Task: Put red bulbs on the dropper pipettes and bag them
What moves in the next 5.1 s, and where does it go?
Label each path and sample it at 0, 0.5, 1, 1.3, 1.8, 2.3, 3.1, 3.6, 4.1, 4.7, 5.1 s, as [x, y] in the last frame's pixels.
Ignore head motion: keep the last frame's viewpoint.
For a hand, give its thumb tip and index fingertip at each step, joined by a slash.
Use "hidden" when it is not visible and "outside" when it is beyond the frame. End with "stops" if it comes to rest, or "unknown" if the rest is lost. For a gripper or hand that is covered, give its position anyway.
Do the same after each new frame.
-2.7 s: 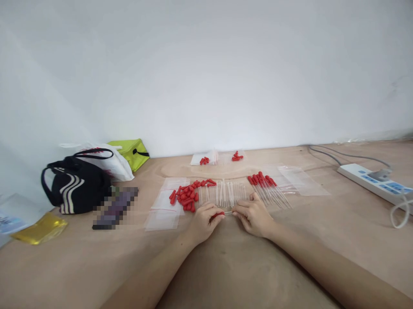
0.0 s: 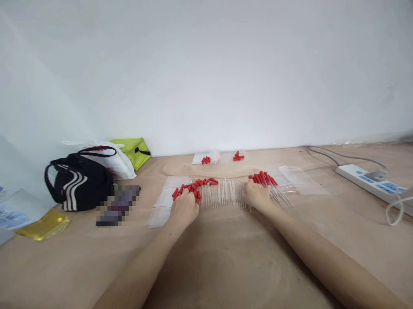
red rubber bulb: hidden [227, 209] [222, 206] [224, 206] [226, 212] [225, 214] [244, 176] [248, 179] [248, 179] [248, 179] hidden
clear glass pipette: hidden [252, 192] [234, 204] [235, 205] [236, 210] [237, 213] [255, 187] [255, 191] [255, 191] [255, 191] hidden
left hand: [193, 203]/[194, 204] [222, 210]/[230, 203] [226, 209]/[226, 208] [226, 208]/[228, 210] [227, 212]/[231, 216] [229, 216]/[231, 218] [224, 212]/[224, 194] [222, 211]/[225, 205] [222, 212]/[225, 207] [207, 200]/[203, 198] [199, 204]/[197, 199]
right hand: [248, 192]/[250, 189] [252, 190]/[245, 185] [239, 206]/[234, 206] [237, 208]/[233, 209] [240, 212]/[232, 213] [238, 214]/[235, 219] [253, 188]/[250, 187] [270, 182]/[270, 181] [268, 181]/[270, 181] [248, 189]/[250, 194] [246, 189]/[249, 192]

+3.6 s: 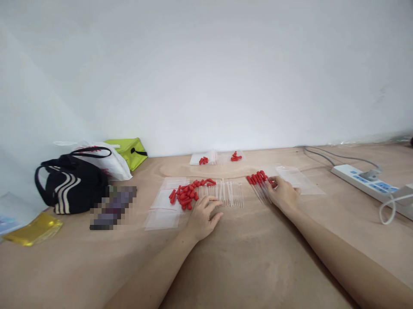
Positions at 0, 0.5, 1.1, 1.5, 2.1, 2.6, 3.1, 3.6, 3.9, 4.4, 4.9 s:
red rubber bulb: hidden hidden hidden hidden [192, 201] [202, 201] [217, 204] [218, 206] [220, 209] [219, 214] [217, 214]
clear glass pipette: hidden hidden hidden hidden [250, 198] [246, 197] [237, 203] [232, 206] [230, 209] stops
left hand: [219, 213]/[223, 206] [220, 213]/[223, 208] [205, 201]/[201, 199] [196, 206]/[195, 200] [191, 206]/[188, 204] [201, 204]/[202, 203] [215, 207]/[217, 204] [219, 208]/[223, 205] [221, 210]/[226, 209] [224, 214]/[226, 216] [222, 215]/[224, 216]
right hand: [267, 182]/[267, 181] [265, 182]/[267, 181] [245, 190]/[247, 194] [243, 190]/[246, 193] [251, 198]/[255, 201] [246, 197]/[249, 200] [238, 205]/[236, 205] [235, 209]/[231, 209] [234, 210]/[228, 211] [234, 212]/[228, 214] [239, 211]/[235, 213]

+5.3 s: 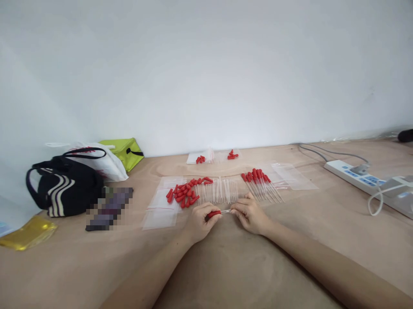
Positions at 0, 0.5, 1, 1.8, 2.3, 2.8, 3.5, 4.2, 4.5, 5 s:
red rubber bulb: [214, 213] [217, 206] [244, 179] hidden hidden hidden hidden hidden hidden hidden
clear glass pipette: [228, 211] [230, 209] [251, 189] hidden hidden hidden hidden hidden hidden hidden
red rubber bulb: hidden hidden [194, 201] [197, 199] [203, 202] [214, 207] [216, 210] [216, 215] [215, 218] [236, 177]
clear glass pipette: hidden hidden hidden [236, 191] [237, 192] [228, 204] [225, 209] [227, 214] [228, 216] [247, 187]
left hand: [220, 215]/[221, 217] [215, 208]/[218, 201] [195, 203]/[191, 201] [196, 201]/[195, 204] [202, 204]/[208, 196] [215, 210]/[218, 206] [217, 211]/[222, 212] [221, 216]/[222, 219] [222, 219]/[221, 222] [212, 210]/[213, 196]
right hand: [233, 210]/[232, 215] [233, 208]/[233, 210] [249, 187]/[249, 186] [239, 187]/[242, 192] [240, 187]/[243, 190] [234, 207]/[228, 207] [232, 209]/[225, 210] [231, 213]/[229, 219] [229, 214]/[228, 220] [244, 188]/[243, 187]

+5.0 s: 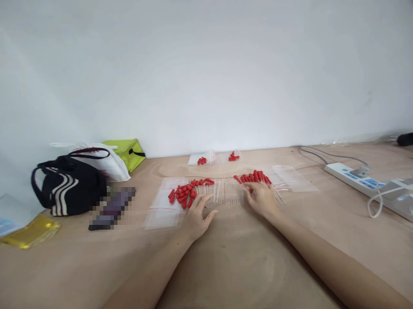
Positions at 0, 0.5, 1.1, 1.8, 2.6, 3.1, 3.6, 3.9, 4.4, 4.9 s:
red rubber bulb: hidden hidden [191, 201] [213, 205] [216, 207] [218, 214] [218, 217] [218, 218] [238, 180] [244, 180]
clear glass pipette: hidden hidden [242, 194] [235, 202] [228, 207] [229, 212] [229, 215] [229, 217] [249, 190] [252, 191]
left hand: [214, 210]/[214, 196] [216, 214]/[218, 214] [192, 203]/[186, 204] [211, 207]/[214, 205] [217, 208]/[220, 207] [221, 214]/[223, 216] [223, 218]/[224, 220] [224, 217]/[225, 221] [214, 210]/[213, 194] [213, 211]/[215, 207]
right hand: [245, 190]/[244, 188] [249, 184]/[250, 185] [245, 190]/[247, 192] [241, 205]/[235, 204] [232, 210]/[228, 212] [234, 211]/[228, 213] [232, 214]/[229, 219] [230, 214]/[227, 221] [247, 192]/[243, 189] [252, 184]/[252, 183]

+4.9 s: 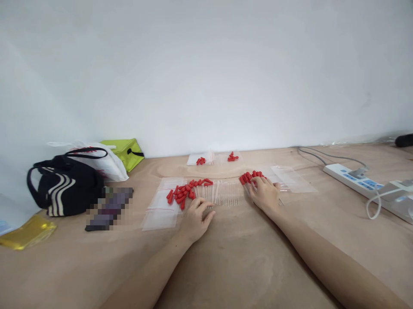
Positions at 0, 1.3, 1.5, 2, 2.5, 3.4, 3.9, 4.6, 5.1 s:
red rubber bulb: [207, 180] [208, 179] [207, 179] [210, 206] [214, 210] [214, 218] [214, 217] [240, 181] hidden
clear glass pipette: hidden [243, 196] [242, 195] [233, 202] [225, 211] [225, 216] [225, 216] [248, 192] hidden
left hand: [211, 212]/[214, 208] [208, 180]/[211, 182] [207, 179]/[208, 180] [208, 208]/[214, 204] [215, 214]/[217, 214] [219, 218]/[220, 222] [219, 217]/[220, 221] [201, 204]/[202, 201] [205, 182]/[206, 184]
right hand: [251, 185]/[251, 184] [245, 199]/[243, 198] [244, 199]/[243, 199] [237, 204]/[232, 205] [230, 212]/[225, 212] [228, 216]/[225, 219] [224, 217]/[222, 219] [248, 192]/[247, 192] [244, 192]/[245, 196]

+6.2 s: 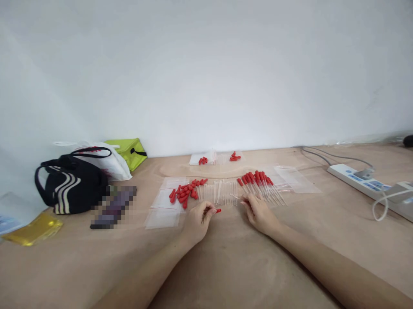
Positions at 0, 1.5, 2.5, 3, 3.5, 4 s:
red rubber bulb: [217, 210] [215, 217] [217, 213] [243, 178] hidden hidden
clear glass pipette: [239, 199] [227, 214] [227, 214] [250, 188] hidden hidden
left hand: [213, 209]/[214, 213] [218, 217]/[220, 220] [216, 217]/[222, 208] [212, 215]/[216, 212] [213, 215]/[216, 215] [199, 200]/[197, 203]
right hand: [244, 203]/[240, 202] [233, 213]/[230, 216] [231, 215]/[231, 216] [248, 185]/[248, 187] [239, 188]/[242, 190] [239, 189]/[241, 193]

